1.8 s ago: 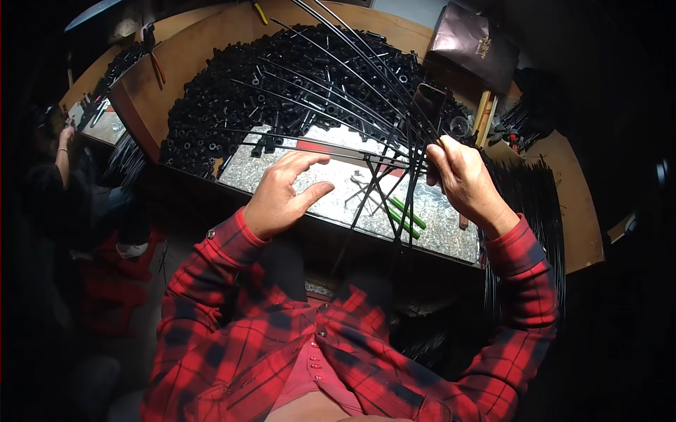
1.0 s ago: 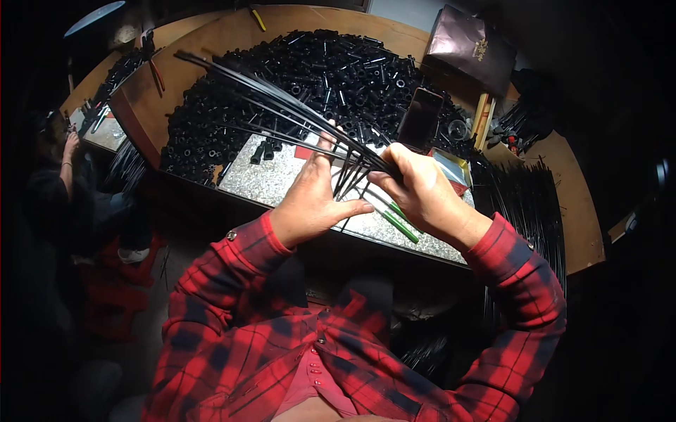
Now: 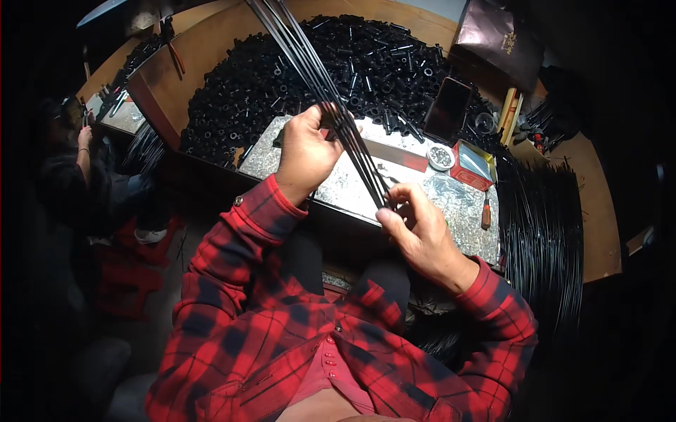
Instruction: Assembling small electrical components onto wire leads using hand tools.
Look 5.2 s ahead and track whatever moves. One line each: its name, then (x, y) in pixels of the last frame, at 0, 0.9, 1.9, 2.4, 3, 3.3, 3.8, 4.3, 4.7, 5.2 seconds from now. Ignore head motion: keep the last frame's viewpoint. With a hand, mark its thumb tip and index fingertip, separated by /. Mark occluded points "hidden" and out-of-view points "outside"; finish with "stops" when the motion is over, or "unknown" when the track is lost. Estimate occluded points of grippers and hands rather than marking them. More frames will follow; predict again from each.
bundle of black umbrella ribs: (336, 116) (344, 126) (355, 132) (346, 133) (341, 125) (340, 126) (335, 128) (292, 123) (295, 130) (299, 127)
single black umbrella rib: hidden (426, 124) (393, 114) (376, 122) (373, 111) (412, 67) (435, 34) (569, 91) (564, 158) hidden
left hand: (356, 126)/(349, 119) (359, 133)/(352, 128) (366, 145)/(365, 134) (359, 148)/(369, 135) (348, 135)/(351, 114) (342, 134)/(348, 110) (337, 137)/(341, 115) (292, 122)/(306, 105) (301, 130)/(312, 114) (302, 116)/(311, 100)
right hand: (382, 217)/(389, 199) (432, 129)/(434, 136) (373, 142)/(374, 128) (365, 143)/(355, 134) (363, 132)/(349, 117) (383, 88)/(365, 89) (409, 59)/(385, 62) (554, 88)/(545, 90) (556, 154)/(549, 154) (506, 197)/(515, 197)

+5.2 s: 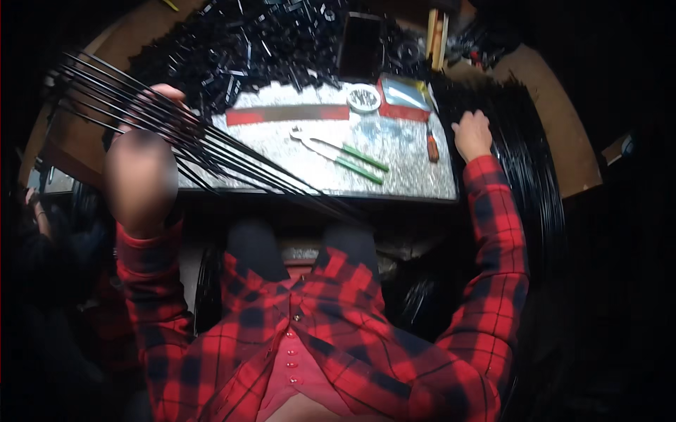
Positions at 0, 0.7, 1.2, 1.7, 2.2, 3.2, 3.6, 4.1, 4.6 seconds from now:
bundle of black umbrella ribs: (180, 129) (205, 119) (262, 91) (282, 160) (301, 192) (297, 184) stops
left hand: (179, 116)/(183, 95) (217, 109)/(223, 88) (273, 84)/(282, 72) (289, 156)/(299, 135) (304, 212)/(313, 165) (304, 203)/(309, 149) (302, 197)/(309, 150) (301, 190)/(306, 150) (305, 202)/(308, 151)
right hand: (458, 126)/(468, 124) (353, 173)/(350, 159) (309, 204)/(294, 200) (298, 228)/(299, 228) (303, 224)/(307, 216) (311, 194)/(312, 182) (296, 195)/(293, 186) (289, 200)/(284, 189) (343, 161)/(341, 139)

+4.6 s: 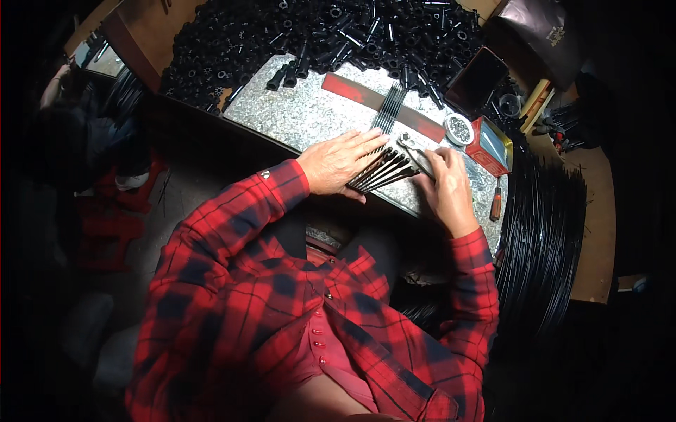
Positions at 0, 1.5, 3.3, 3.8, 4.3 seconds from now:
green-handled pliers: (425, 162) (462, 176) stops
right hand: (419, 177)/(426, 157) (501, 144)/(498, 133) (428, 116)/(424, 108) unknown

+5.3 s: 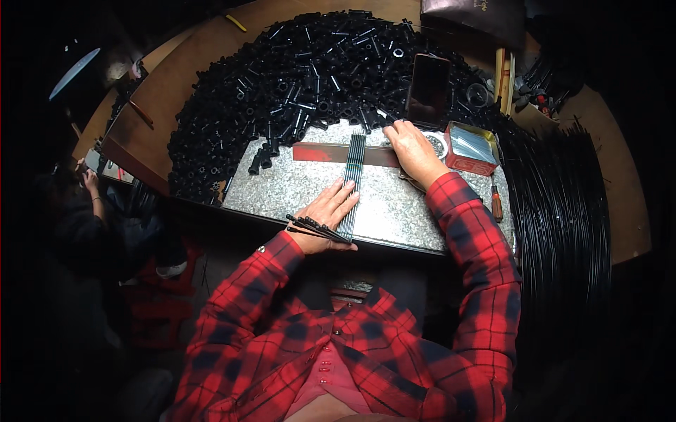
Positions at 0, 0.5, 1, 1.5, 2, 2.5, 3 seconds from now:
right hand: (394, 142)/(390, 137) (393, 141)/(389, 139) (390, 141)/(386, 139) (388, 140)/(384, 138) (438, 123)/(427, 114) (492, 145)/(491, 146) (490, 142)/(488, 139)

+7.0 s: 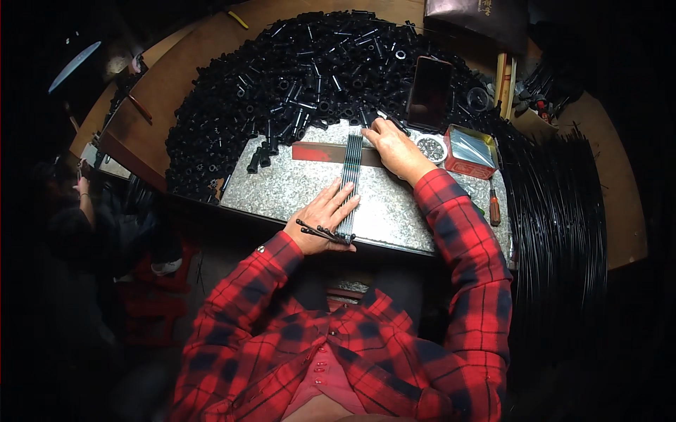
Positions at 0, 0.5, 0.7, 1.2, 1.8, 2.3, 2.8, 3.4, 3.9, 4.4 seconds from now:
bundle of black umbrella ribs: hidden (344, 226) (344, 226) (318, 230) (321, 224) (324, 224) (324, 226) (327, 226) (331, 228) (336, 232)
short thin metal wire: hidden hidden hidden hidden hidden (370, 190) (365, 196) (366, 205) (362, 215) hidden
right hand: (376, 143)/(369, 136) (485, 146)/(483, 145) (488, 150)/(486, 150) (481, 151)/(482, 148) (479, 140)/(483, 137) (411, 209)/(381, 192) (407, 207)/(376, 193) (414, 211)/(390, 201) (402, 220)/(375, 207) (341, 233)/(326, 217)

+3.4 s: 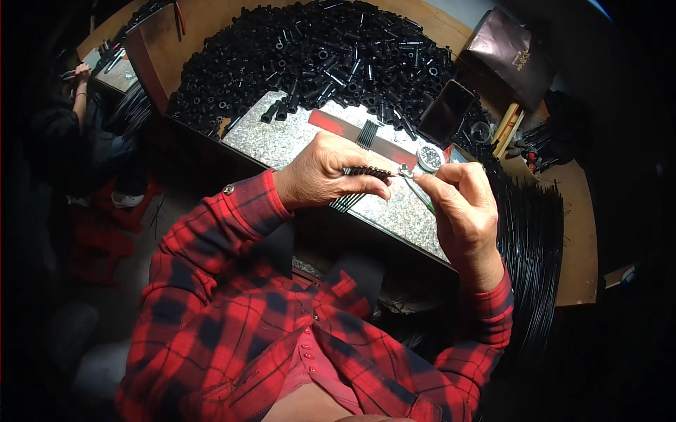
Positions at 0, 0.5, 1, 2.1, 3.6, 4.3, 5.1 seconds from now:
bundle of black umbrella ribs: (356, 184) (359, 186) (359, 192) (389, 183) (367, 202) (375, 198) (332, 229)
left hand: (382, 197)/(393, 173) (380, 212)/(394, 181) (364, 225)/(376, 197) (395, 199)/(395, 190) (323, 191)/(329, 183) (382, 207)/(405, 171) (328, 182)/(336, 179)
right hand: (434, 193)/(424, 176) (425, 196)/(416, 176) (376, 190)/(374, 170) (606, 145)/(601, 126) (333, 218)/(339, 221) (329, 227)/(322, 218) (332, 203)/(326, 206)

